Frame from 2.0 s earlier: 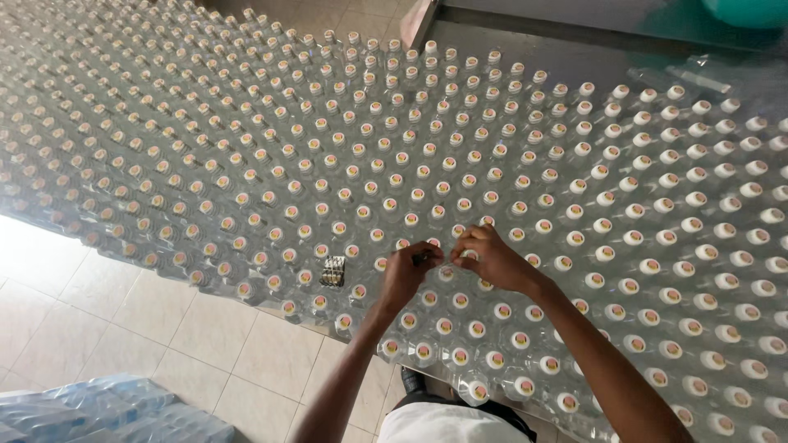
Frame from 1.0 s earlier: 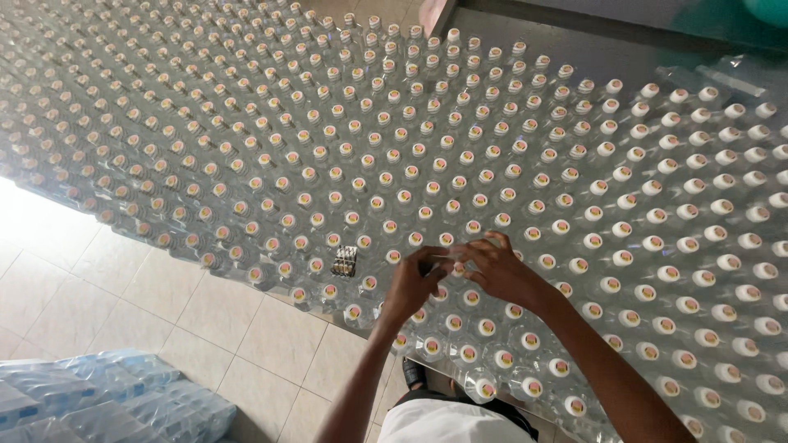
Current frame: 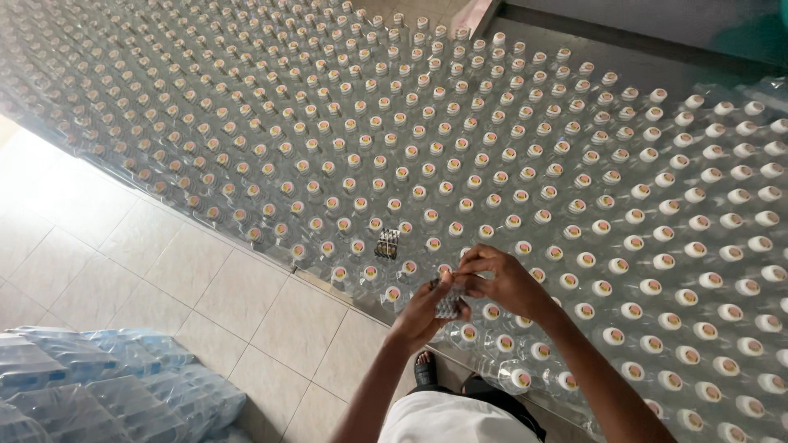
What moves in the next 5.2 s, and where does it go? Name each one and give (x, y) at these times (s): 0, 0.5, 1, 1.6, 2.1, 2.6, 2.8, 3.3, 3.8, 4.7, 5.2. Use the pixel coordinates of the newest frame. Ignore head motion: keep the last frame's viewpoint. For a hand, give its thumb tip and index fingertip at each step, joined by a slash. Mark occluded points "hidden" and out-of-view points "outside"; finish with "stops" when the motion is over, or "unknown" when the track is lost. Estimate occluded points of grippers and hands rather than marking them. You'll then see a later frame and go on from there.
stack of printed plastic cap seals: (446, 305) (435, 284) (442, 276) (450, 270) (448, 269) (449, 267) (457, 267) (461, 270) (448, 271) (422, 273) (428, 308)
left hand: (449, 273)/(471, 284) (460, 278)/(464, 277) (473, 269)/(467, 270) (482, 276)/(473, 265) (477, 276)/(469, 266) (476, 271)/(472, 268) (476, 268)/(472, 265) (478, 276)/(475, 268) (474, 289)/(478, 276) (442, 264)/(447, 258) (433, 281)/(449, 276)
right hand: (458, 284)/(458, 280) (470, 275)/(473, 253) (479, 274)/(478, 262) (484, 279)/(483, 270) (479, 272)/(479, 268) (486, 268)/(486, 267) (488, 266)/(487, 268) (488, 269)/(492, 273) (483, 283)/(488, 283) (480, 289)/(472, 270) (436, 296)/(433, 272)

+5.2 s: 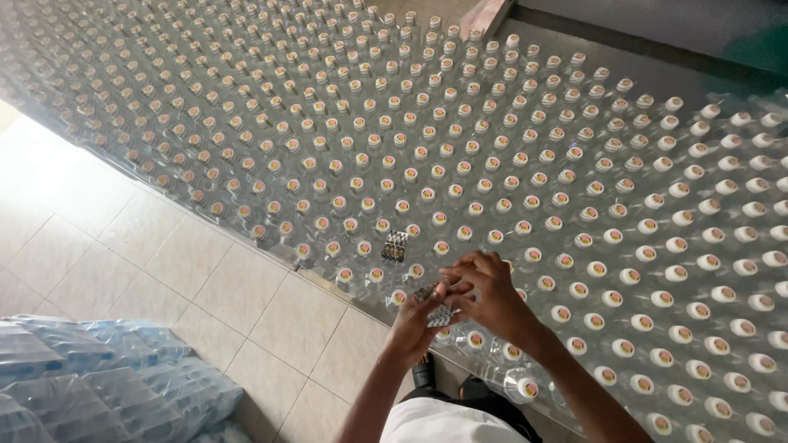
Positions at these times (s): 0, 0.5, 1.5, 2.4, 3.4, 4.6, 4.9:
stack of printed plastic cap seals: (437, 313) (433, 324) (434, 297) (424, 297) (447, 300) stops
left hand: (443, 285)/(459, 280) (442, 302)/(460, 302) (466, 302)/(458, 297) (450, 300)/(448, 293) (454, 297)/(455, 296) (463, 307)/(467, 289) (459, 298)/(467, 289)
right hand: (445, 301)/(443, 276) (454, 307)/(449, 303) (470, 297)/(469, 284) (456, 296)/(455, 290) (472, 297)/(476, 296) stops

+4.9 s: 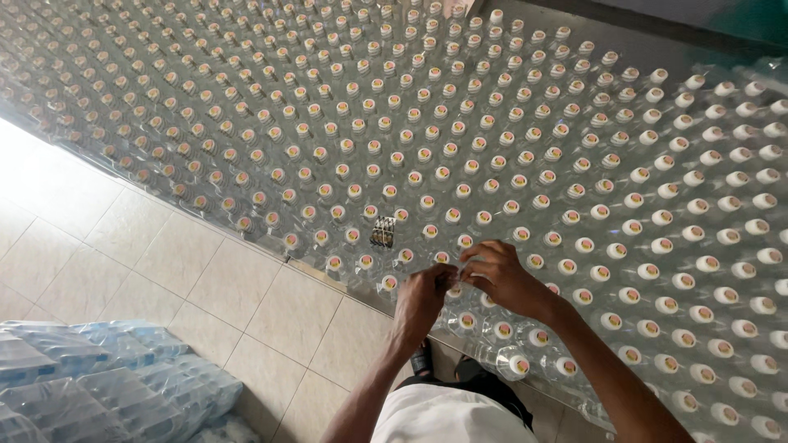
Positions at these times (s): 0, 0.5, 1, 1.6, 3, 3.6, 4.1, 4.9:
stack of printed plastic cap seals: (441, 283) hidden hidden (407, 302) (423, 325) (405, 307) (405, 312) (404, 316)
left hand: (451, 280)/(458, 271) (448, 295)/(456, 279) (447, 295)/(450, 269) (424, 308)/(425, 281) (431, 310)/(446, 290) (430, 295)/(435, 296) (427, 301)/(439, 300) (425, 306)/(427, 303)
right hand: (466, 281)/(469, 283) (462, 288)/(469, 287) (460, 298)/(461, 282) (458, 297)/(454, 283) (438, 302)/(431, 294) (443, 299)/(443, 289) (448, 304)/(446, 296) (440, 306)/(445, 304)

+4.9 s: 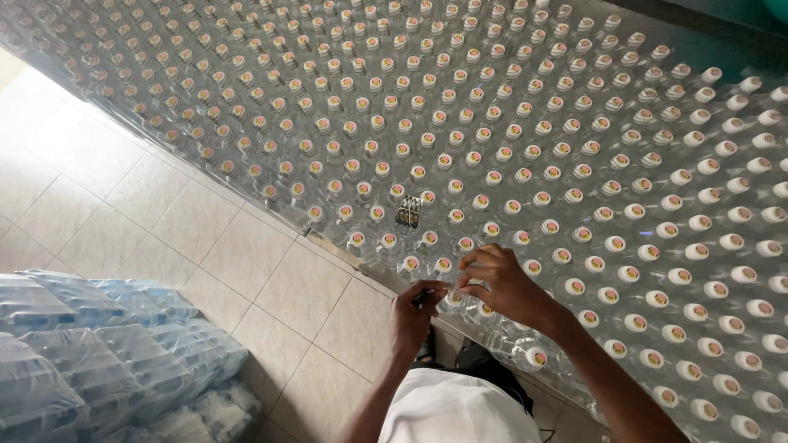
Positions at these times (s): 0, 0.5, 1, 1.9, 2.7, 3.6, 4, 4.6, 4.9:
stack of printed plastic cap seals: (422, 298) (423, 302) (431, 312) (428, 323) (441, 304) (470, 324) (468, 315) (503, 258) (511, 252)
clear plastic cap seal: hidden hidden hidden hidden (473, 294) (508, 324) (508, 319) (542, 265) (547, 260)
left hand: (445, 290)/(447, 287) (452, 305)/(452, 288) (454, 310)/(452, 288) (411, 295)/(448, 287) (470, 296)/(474, 296) (504, 325)/(506, 327) (506, 324)/(499, 317) (537, 269)/(535, 260) (544, 267)/(542, 252)
right hand: (460, 291)/(466, 289) (459, 301)/(467, 298) (461, 304)/(456, 297) (438, 314)/(437, 305) (476, 303)/(478, 285) (508, 326)/(515, 322) (512, 321)/(515, 318) (549, 277)/(550, 274) (552, 263)/(553, 263)

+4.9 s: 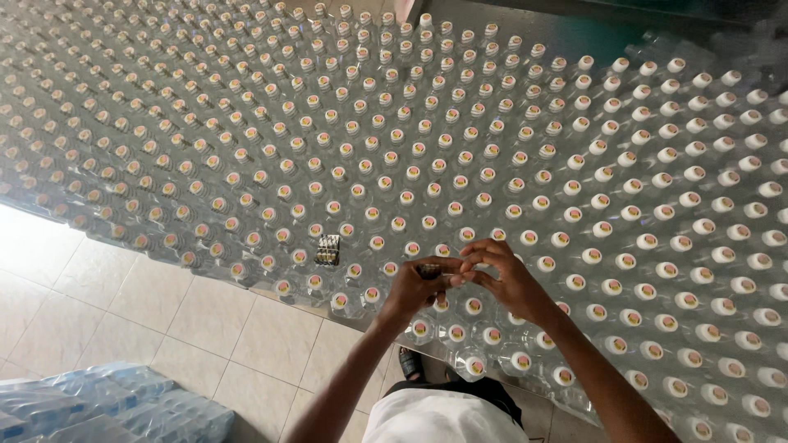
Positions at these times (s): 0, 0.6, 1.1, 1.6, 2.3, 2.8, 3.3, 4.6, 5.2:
stack of printed plastic cap seals: (428, 271) (437, 262) hidden hidden (388, 306) (406, 323) (400, 326) (400, 304) (414, 301)
clear plastic cap seal: hidden hidden hidden hidden hidden hidden hidden (426, 297) (444, 300)
left hand: (459, 279)/(458, 264) (454, 270)/(459, 261) (452, 280)/(460, 266) (448, 286)/(456, 254) (390, 280)/(404, 276) (389, 284)/(426, 291) (389, 290)/(431, 297) (429, 301)/(428, 296) (440, 296)/(440, 295)
right hand: (464, 275)/(466, 274) (471, 270)/(472, 268) (465, 278)/(465, 278) (462, 284)/(460, 265) (463, 290)/(451, 268) (400, 320)/(403, 301) (406, 311)/(410, 310) (435, 302)/(428, 287) (453, 308)/(446, 298)

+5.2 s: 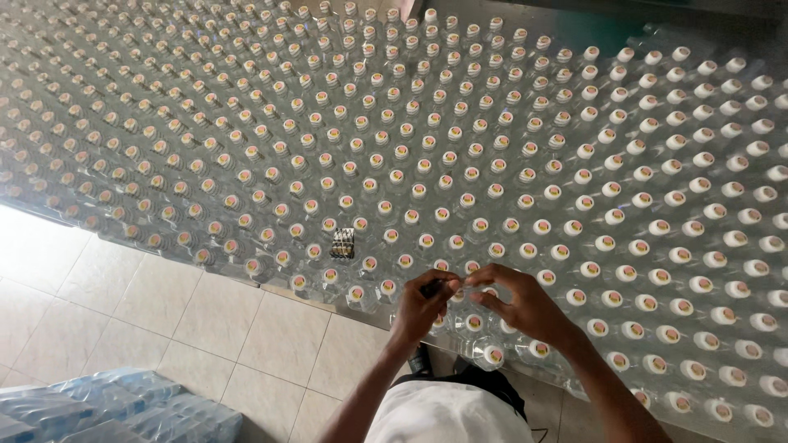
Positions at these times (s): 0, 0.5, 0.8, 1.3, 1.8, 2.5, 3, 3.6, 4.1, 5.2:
stack of printed plastic cap seals: (431, 288) (439, 285) (446, 287) hidden hidden (389, 314) (411, 330) (413, 341) (399, 327) (416, 318)
left hand: (457, 283)/(457, 282) (449, 279)/(452, 273) (450, 285)/(454, 281) (453, 302)/(455, 285) (451, 302)/(451, 282) (410, 306)/(411, 292) (396, 296)/(433, 295) (408, 301)/(432, 333) (403, 298)/(427, 300) (427, 309)/(431, 303)
right hand: (472, 293)/(464, 284) (469, 278)/(471, 279) (466, 279)/(472, 279) (468, 294)/(471, 292) (467, 295)/(469, 294) (452, 329)/(441, 290) (436, 324)/(429, 303) (423, 322)/(410, 315) (434, 301)/(438, 294) (448, 310)/(435, 298)

